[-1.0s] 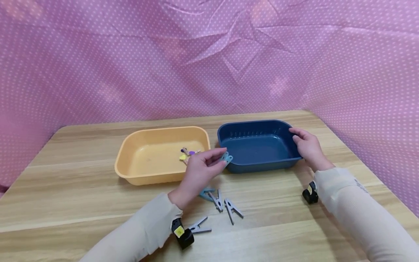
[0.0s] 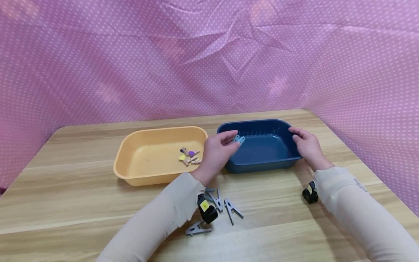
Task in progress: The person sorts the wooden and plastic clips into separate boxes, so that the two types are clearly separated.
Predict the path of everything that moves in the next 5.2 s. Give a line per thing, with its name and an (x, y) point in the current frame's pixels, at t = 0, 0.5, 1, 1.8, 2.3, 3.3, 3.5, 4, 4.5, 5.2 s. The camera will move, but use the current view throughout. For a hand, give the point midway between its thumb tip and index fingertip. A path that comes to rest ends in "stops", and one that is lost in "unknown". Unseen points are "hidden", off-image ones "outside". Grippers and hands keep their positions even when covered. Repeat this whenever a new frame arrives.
teal plastic clip: (239, 140) (241, 139) (246, 161) stops
left hand: (237, 137) (238, 136) (236, 136) (235, 149) (231, 164) (210, 208) (208, 213) (207, 226) (208, 223) (210, 220)

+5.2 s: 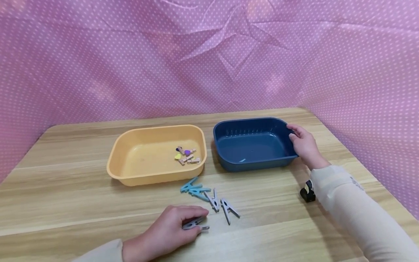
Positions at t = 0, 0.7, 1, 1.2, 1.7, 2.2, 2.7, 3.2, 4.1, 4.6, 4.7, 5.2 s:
gray plastic clip: (194, 225) (204, 206) (208, 203) (209, 198) (216, 185) (228, 171) (233, 158) (237, 150) (236, 157) stops
left hand: (205, 220) (212, 204) (216, 201) (217, 196) (223, 180) (229, 167) (233, 155) (236, 146) (238, 134) (239, 136) (239, 137) (240, 144)

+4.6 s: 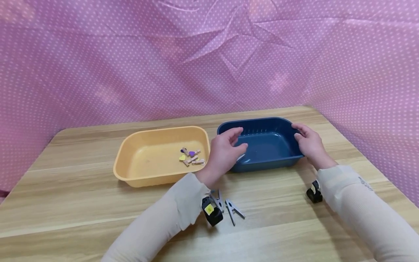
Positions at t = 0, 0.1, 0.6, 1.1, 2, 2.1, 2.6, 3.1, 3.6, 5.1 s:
gray plastic clip: (232, 210) (232, 210) (232, 210) (232, 210) (232, 210) (232, 210) (232, 210) (235, 213) (236, 215) (241, 192)
left hand: (242, 136) (243, 137) (243, 144) (245, 158) (244, 197) (243, 201) (240, 207) (239, 215) (240, 219) (244, 194)

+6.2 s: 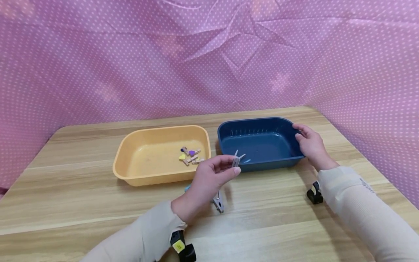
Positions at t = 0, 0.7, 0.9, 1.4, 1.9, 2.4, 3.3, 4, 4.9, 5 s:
gray plastic clip: (236, 162) (237, 145) (237, 140) (236, 132) (233, 153) stops
left hand: (236, 164) (235, 145) (236, 141) (236, 133) (234, 124) (231, 132) (229, 158) (225, 186) (220, 193) (220, 195)

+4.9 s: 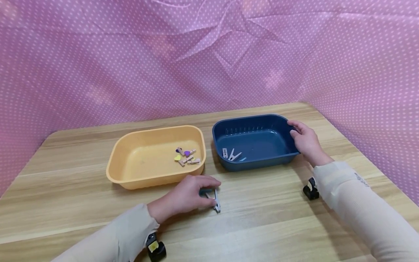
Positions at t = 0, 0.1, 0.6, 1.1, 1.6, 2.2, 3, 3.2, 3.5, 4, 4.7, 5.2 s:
gray plastic clip: (216, 202) (216, 202) (225, 204) (228, 200) (231, 192) (229, 175) (231, 158) (232, 154) (233, 149) (236, 143) (242, 157) (242, 157)
left hand: (216, 193) (217, 195) (220, 199) (222, 195) (222, 187) (221, 173) (222, 160) (223, 155) (225, 150) (228, 145) stops

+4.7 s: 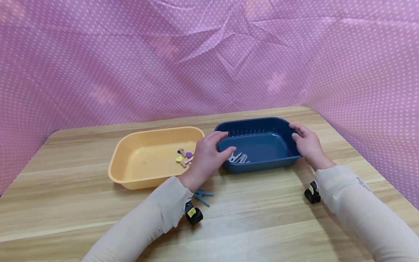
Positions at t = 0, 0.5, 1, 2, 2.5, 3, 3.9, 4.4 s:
left hand: (230, 140) (229, 143) (223, 148) (201, 177) (198, 190) (199, 195) stops

